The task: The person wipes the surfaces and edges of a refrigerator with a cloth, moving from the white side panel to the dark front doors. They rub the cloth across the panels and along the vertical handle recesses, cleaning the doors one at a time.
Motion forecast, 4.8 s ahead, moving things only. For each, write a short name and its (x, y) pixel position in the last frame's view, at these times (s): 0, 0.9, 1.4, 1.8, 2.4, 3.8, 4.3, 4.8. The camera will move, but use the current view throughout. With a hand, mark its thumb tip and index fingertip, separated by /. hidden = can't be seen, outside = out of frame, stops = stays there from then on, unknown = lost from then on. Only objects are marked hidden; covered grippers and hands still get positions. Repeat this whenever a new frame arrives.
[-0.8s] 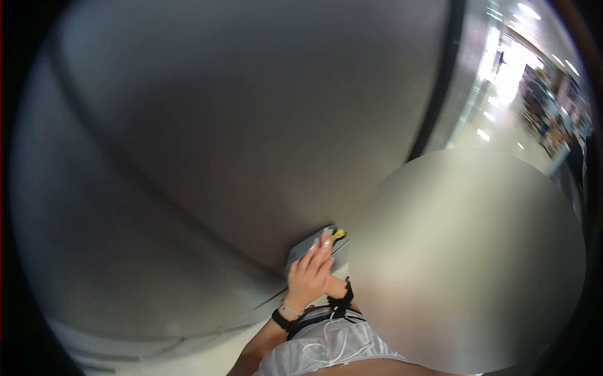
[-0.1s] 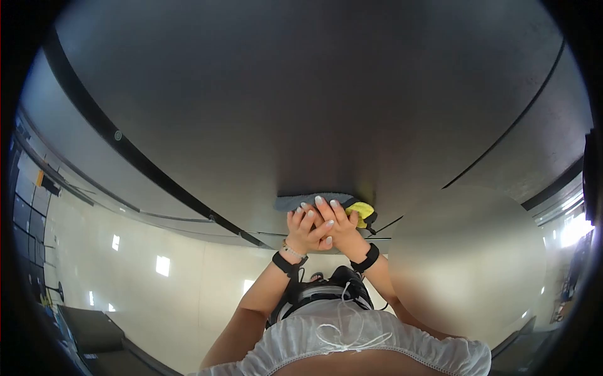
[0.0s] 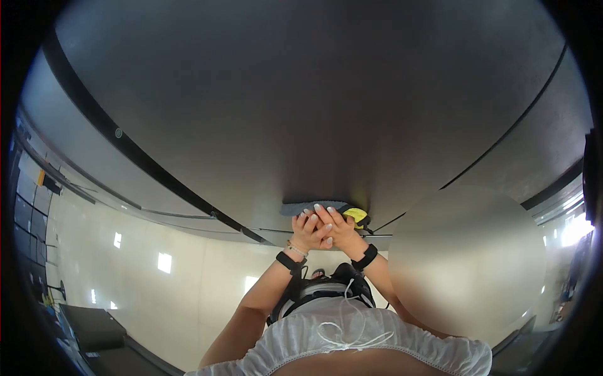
gray and yellow cleaning cloth: (326, 211) (394, 211) (379, 183) (331, 216) (263, 213) (407, 196) (447, 204) (462, 215)
left hand: (332, 239)/(331, 224) (386, 237)/(402, 222) (375, 224)/(388, 202) (337, 242)/(340, 226) (279, 226)/(259, 205) (402, 235)/(415, 213) (429, 240)/(446, 221) (458, 236)/(471, 227)
right hand: (314, 222)/(307, 209) (376, 218)/(388, 206) (351, 186)/(363, 168) (318, 229)/(317, 213) (261, 228)/(244, 209) (390, 205)/(405, 188) (432, 207)/(454, 197) (452, 217)/(464, 210)

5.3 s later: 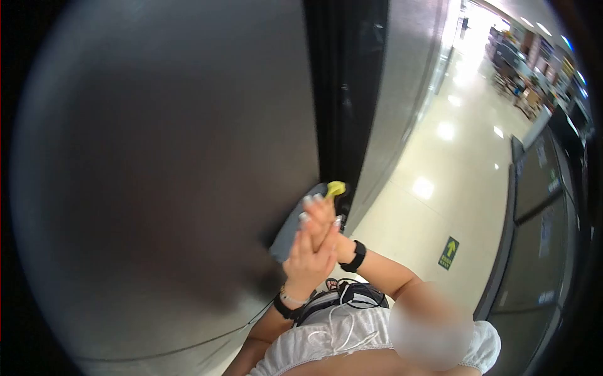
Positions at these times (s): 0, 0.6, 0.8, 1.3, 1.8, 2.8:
gray and yellow cleaning cloth: (303, 219) (310, 219) (310, 219) (337, 220) (360, 170) (358, 172)
left hand: (331, 247)/(333, 226) (342, 246)/(343, 231) (346, 242)/(340, 225) (357, 246)/(360, 231) (376, 193)/(363, 166) (376, 184)/(359, 168)
right hand: (293, 234)/(295, 218) (318, 224)/(322, 196) (317, 226)/(320, 185) (356, 223)/(355, 204) (370, 172)/(384, 147) (394, 210)/(421, 189)

